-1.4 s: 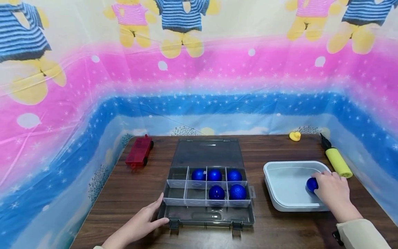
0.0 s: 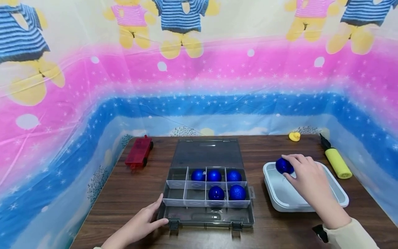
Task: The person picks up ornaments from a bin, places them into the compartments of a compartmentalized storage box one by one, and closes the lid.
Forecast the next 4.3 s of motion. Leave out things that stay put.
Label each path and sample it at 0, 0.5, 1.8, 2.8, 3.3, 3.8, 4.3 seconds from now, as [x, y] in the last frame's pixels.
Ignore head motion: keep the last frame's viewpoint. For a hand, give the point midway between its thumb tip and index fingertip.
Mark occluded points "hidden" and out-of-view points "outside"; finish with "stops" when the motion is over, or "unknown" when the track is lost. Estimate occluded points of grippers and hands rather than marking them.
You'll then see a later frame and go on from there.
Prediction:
shiny blue ball ornament: [284, 166] [262, 159] [199, 164] [180, 168] [178, 174] stops
right hand: [275, 164] [254, 157] [194, 160] [175, 164] [174, 170] [187, 164] [213, 164]

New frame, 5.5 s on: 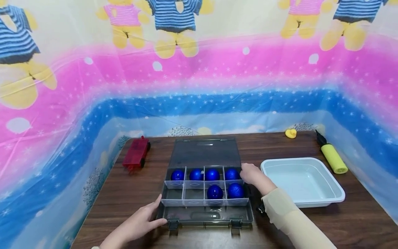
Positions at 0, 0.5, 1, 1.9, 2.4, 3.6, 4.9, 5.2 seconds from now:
translucent gray storage box lid: [205, 152] [205, 152] [205, 152] [204, 147] [204, 141] [204, 144] [202, 171] [204, 181]
left hand: [163, 201] [157, 174] [165, 164] [167, 163] [167, 162] [167, 161] [154, 178] [157, 192]
right hand: [237, 167] [236, 167] [236, 166] [236, 164] [238, 159] [236, 140] [242, 178] [243, 189]

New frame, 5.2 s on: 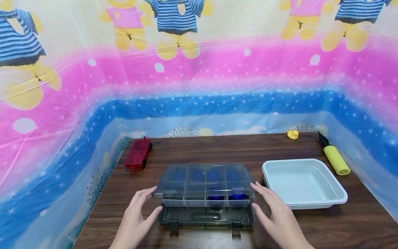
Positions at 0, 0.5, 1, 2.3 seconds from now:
left hand: [159, 192] [164, 208] [168, 213] [170, 213]
right hand: [244, 190] [243, 206] [238, 213] [237, 214]

